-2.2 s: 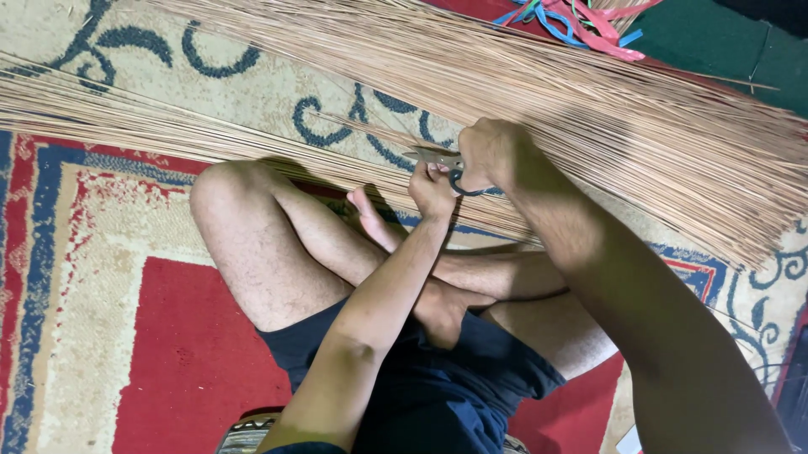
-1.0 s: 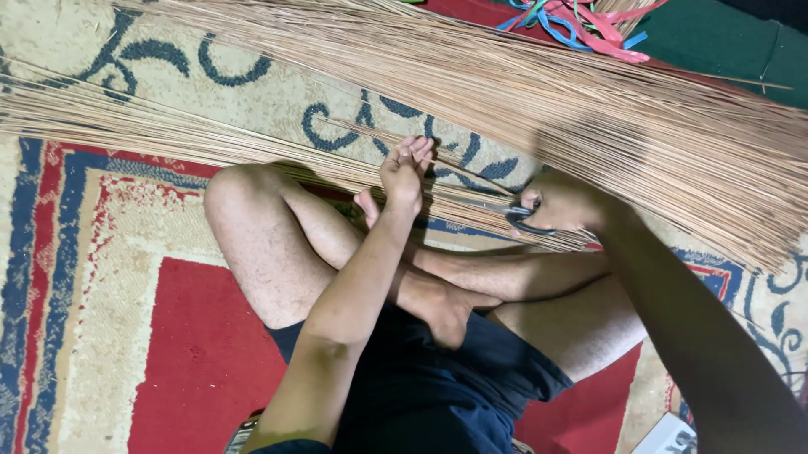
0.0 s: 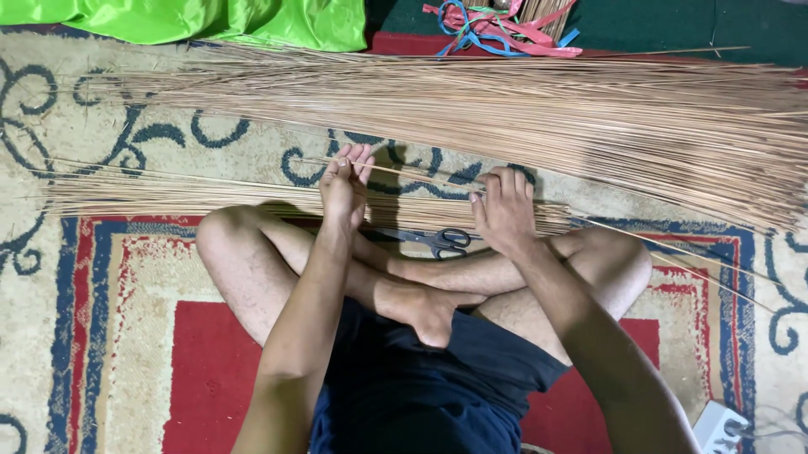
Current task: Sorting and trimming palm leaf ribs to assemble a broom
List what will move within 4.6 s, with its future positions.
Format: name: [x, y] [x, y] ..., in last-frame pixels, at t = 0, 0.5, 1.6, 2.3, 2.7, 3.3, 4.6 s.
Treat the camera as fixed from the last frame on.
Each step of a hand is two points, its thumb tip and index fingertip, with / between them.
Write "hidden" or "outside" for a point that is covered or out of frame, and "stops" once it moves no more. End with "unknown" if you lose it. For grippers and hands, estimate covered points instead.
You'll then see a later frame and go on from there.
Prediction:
single palm leaf rib: [461, 185] [446, 180] [435, 181] [382, 181] [379, 189] [378, 196] [363, 199]
left hand: [342, 159]/[349, 146] [318, 159]/[275, 169] [426, 199]/[428, 194] [323, 186]/[321, 184] [355, 191]/[355, 190] [357, 200]/[356, 198] [339, 196]/[335, 191]
right hand: [474, 197]/[482, 183] [473, 191]/[477, 193] [445, 199]/[445, 197] [526, 199]/[519, 198] [540, 208]/[537, 204] [535, 217]/[529, 214] [564, 199]/[571, 204]

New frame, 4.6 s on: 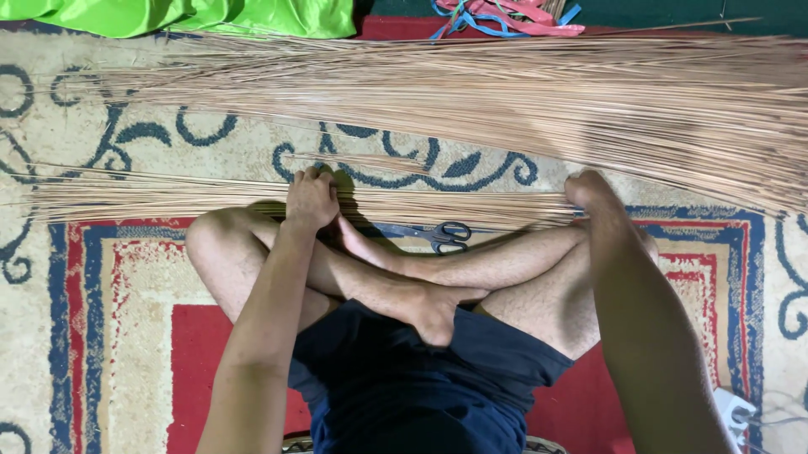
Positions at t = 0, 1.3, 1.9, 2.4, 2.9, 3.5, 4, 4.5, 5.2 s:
single palm leaf rib: hidden hidden hidden hidden [388, 72] [390, 137] [410, 157] [423, 169] [395, 176]
left hand: [336, 190]/[331, 185] [384, 160]/[379, 155] [345, 86]/[340, 80] [349, 97]/[340, 84] [379, 90]/[376, 74] [309, 146]/[311, 148] [340, 162]/[342, 164] [410, 178]/[416, 171] [376, 179]/[373, 177]
right hand: [568, 187]/[576, 191] [448, 162]/[448, 149] [392, 92]/[390, 83] [394, 86]/[394, 79] [396, 78]/[400, 73] [492, 140]/[494, 137] [484, 160]/[486, 158] [431, 177]/[432, 174] [564, 187]/[559, 189]

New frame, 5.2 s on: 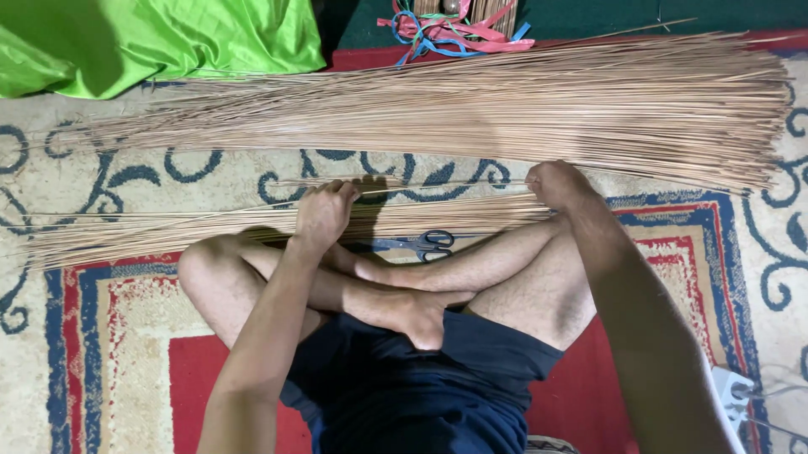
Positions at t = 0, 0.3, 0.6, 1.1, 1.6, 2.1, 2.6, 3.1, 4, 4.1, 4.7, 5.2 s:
single palm leaf rib: [372, 192] [379, 197] [381, 201] [378, 205] [379, 199] [381, 171] [386, 171] [388, 169] [380, 165] [379, 166] [412, 187] [424, 192]
left hand: [354, 197]/[352, 194] [358, 201]/[357, 198] [362, 208]/[359, 204] [363, 210]/[359, 206] [356, 206]/[358, 203] [341, 184]/[343, 184] [342, 187]/[340, 192] [344, 181]/[341, 188] [342, 174]/[342, 184] [340, 177]/[341, 188] [398, 208]/[405, 201] [363, 213]/[370, 201]
right hand: [532, 186]/[529, 189] [539, 194]/[537, 196] [539, 202]/[538, 200] [535, 197]/[538, 193] [532, 204]/[532, 200] [558, 134]/[562, 136] [549, 134]/[584, 123] [557, 135]/[577, 127] [557, 135]/[577, 125] [557, 135]/[576, 126] [425, 198]/[421, 197] [469, 201]/[468, 204]

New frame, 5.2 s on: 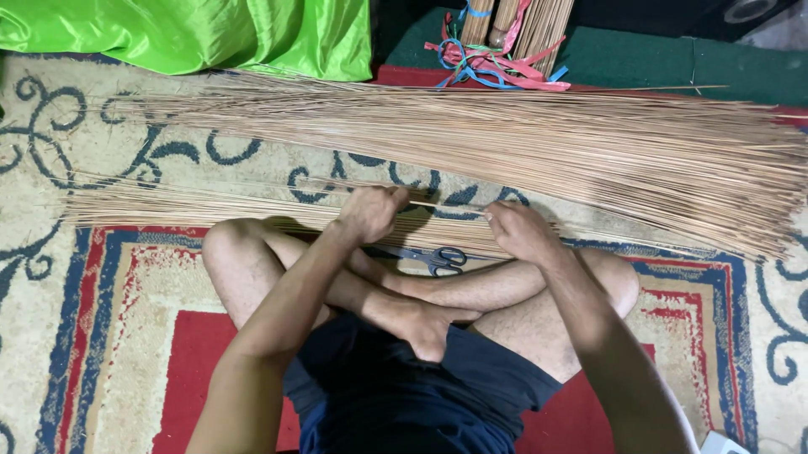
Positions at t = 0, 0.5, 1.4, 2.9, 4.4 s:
black-handled scissors: [429, 257] [429, 257] [429, 257] [429, 257] [440, 213]
single palm leaf rib: [448, 207] [473, 205] [491, 222] [475, 224] [460, 232]
left hand: [387, 217]/[395, 207] [368, 207]/[371, 201] [404, 220]/[404, 219] [372, 198]/[380, 183] [391, 199]/[407, 197]
right hand: [490, 221]/[488, 224] [516, 216]/[516, 221] [467, 220]/[467, 228] [450, 224]/[452, 200] [456, 245]/[475, 225]

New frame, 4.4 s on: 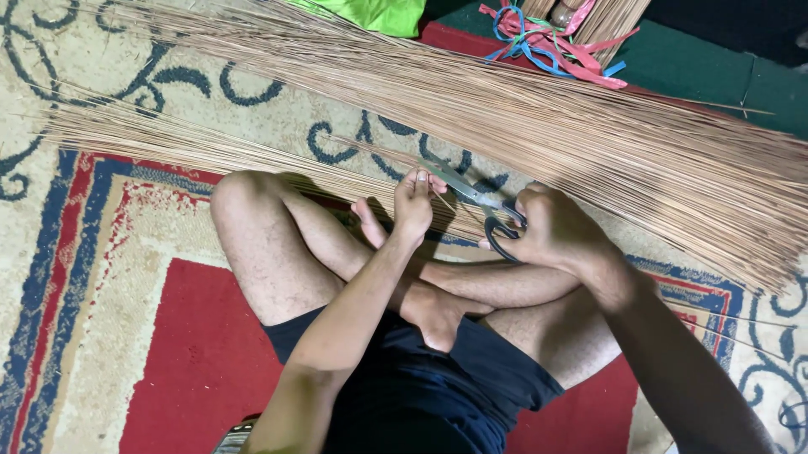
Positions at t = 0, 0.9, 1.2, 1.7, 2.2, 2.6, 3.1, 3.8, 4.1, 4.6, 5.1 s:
black-handled scissors: [484, 203] [459, 196] [451, 194] [455, 183] [448, 232] [473, 242] stops
single palm leaf rib: [486, 222] [474, 222] [477, 228] [480, 230] [478, 229] [477, 219] [463, 190] [456, 192] [443, 188] [386, 145] [349, 120]
left hand: [419, 174]/[437, 175] [422, 178]/[438, 169] [417, 183]/[434, 185] [419, 192]/[436, 189] [406, 204]/[425, 200] [358, 166]/[371, 156] [430, 183]/[445, 141] [414, 197]/[421, 189] [401, 192]/[409, 186] [456, 230]/[459, 215] [469, 223]/[472, 217]
right hand: [495, 240]/[519, 223] [473, 226]/[501, 215] [467, 222]/[489, 207] [475, 211]/[491, 203] [466, 242]/[466, 227] [489, 219]/[486, 239] [476, 198]/[472, 198] [484, 211]/[483, 210] [497, 213]/[493, 211] [525, 217]/[517, 213] [522, 212]/[513, 209]

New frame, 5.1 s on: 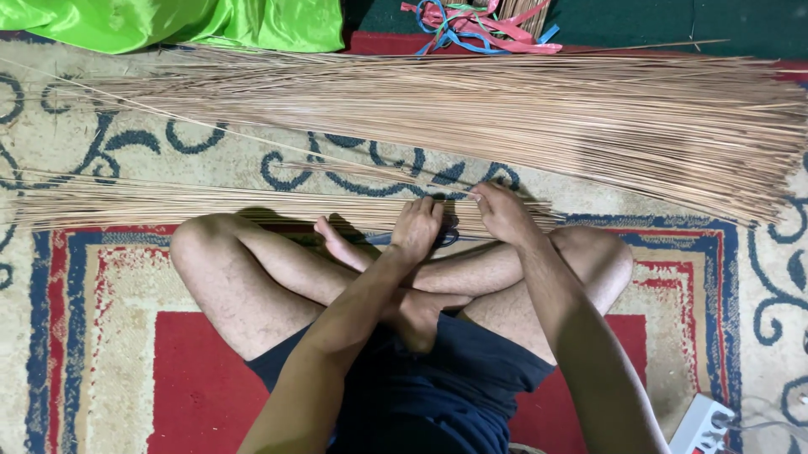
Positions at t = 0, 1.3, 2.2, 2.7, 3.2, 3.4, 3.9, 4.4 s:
left hand: [433, 218]/[436, 212] [363, 205]/[367, 203] [365, 210]/[364, 204] stops
right hand: [476, 197]/[468, 196] [466, 209]/[466, 202] [467, 212]/[466, 207] [467, 208]/[466, 201] [458, 220]/[464, 205] stops

